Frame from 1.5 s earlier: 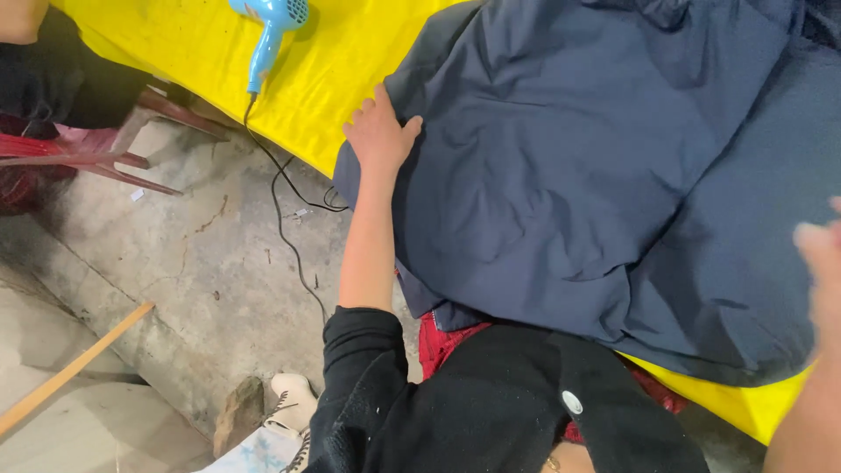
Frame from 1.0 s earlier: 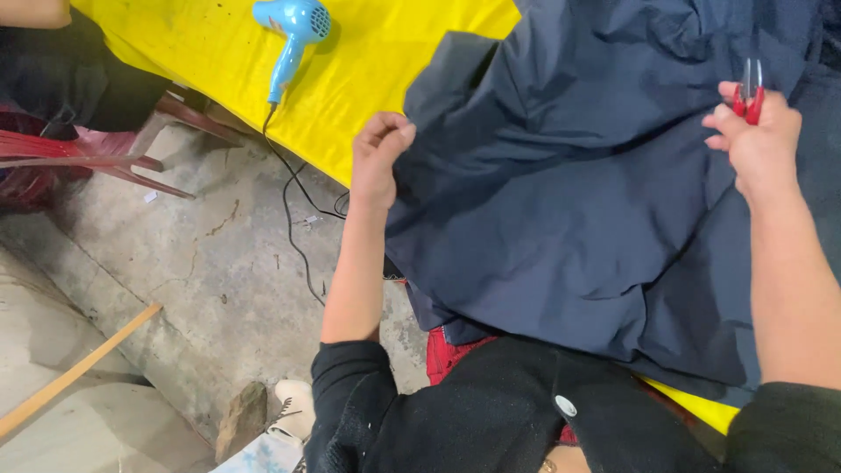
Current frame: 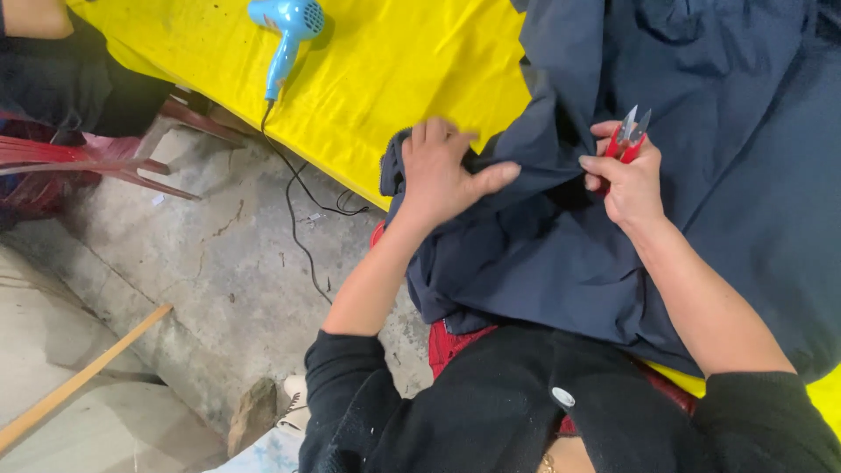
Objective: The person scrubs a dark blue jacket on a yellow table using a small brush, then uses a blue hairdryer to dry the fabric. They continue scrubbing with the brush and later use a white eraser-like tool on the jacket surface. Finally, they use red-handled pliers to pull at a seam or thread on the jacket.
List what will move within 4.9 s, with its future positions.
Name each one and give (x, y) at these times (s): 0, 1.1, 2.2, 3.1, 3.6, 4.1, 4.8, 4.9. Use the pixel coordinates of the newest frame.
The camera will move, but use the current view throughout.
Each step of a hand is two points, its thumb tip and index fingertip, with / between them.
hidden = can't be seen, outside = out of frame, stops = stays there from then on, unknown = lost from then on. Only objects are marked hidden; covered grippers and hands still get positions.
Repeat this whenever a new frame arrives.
dark blue jacket: (637, 184) (655, 185) (666, 192) (664, 198) (663, 191) (654, 193) stops
red-handled thread snips: (626, 139) (562, 174) (629, 136) (596, 178) (604, 169) (588, 173) (588, 164) (592, 177)
left hand: (516, 173)/(470, 141) (525, 165)/(529, 154) (528, 173)/(537, 160) (529, 145)/(534, 135) (540, 162)/(538, 149) (534, 162)/(533, 150) (521, 164)/(526, 148) (529, 163)/(529, 148)
right hand: (581, 156)/(597, 130) (561, 186)/(551, 157) (590, 141)/(596, 147) (560, 193)/(581, 195) (569, 175)/(577, 171) (568, 186)/(568, 150) (576, 174)/(572, 143) (555, 192)/(575, 156)

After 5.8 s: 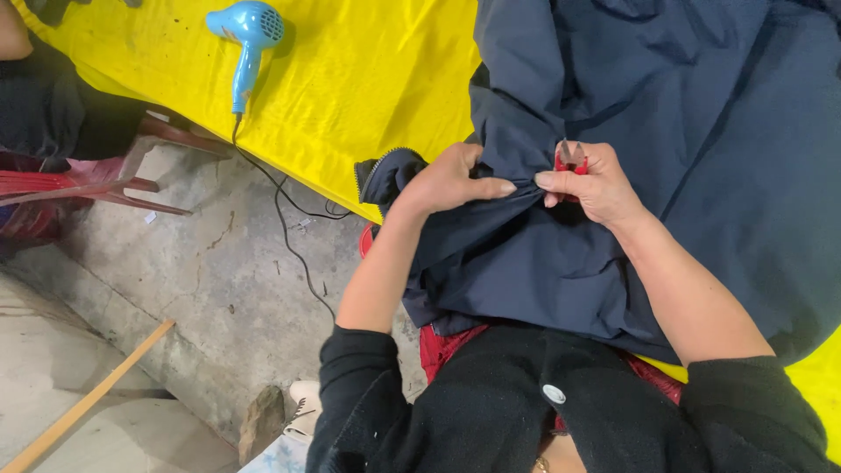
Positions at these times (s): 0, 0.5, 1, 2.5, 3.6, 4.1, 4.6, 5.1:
red-handled thread snips: (569, 160) (596, 143) (570, 154) (547, 185) (573, 163) (543, 185) (527, 178) (558, 184)
left hand: (511, 187)/(509, 165) (526, 140)/(527, 136) (512, 155)/(517, 158) (504, 166)/(511, 160) (503, 148)/(513, 139) (497, 145)/(508, 136) (497, 149)/(508, 135) (503, 155)/(513, 140)
right hand: (538, 180)/(559, 185) (556, 176)/(586, 173) (538, 169)/(558, 144) (517, 192)/(534, 196) (536, 180)/(550, 177) (526, 198)/(521, 165) (521, 187)/(511, 165) (526, 182)/(534, 181)

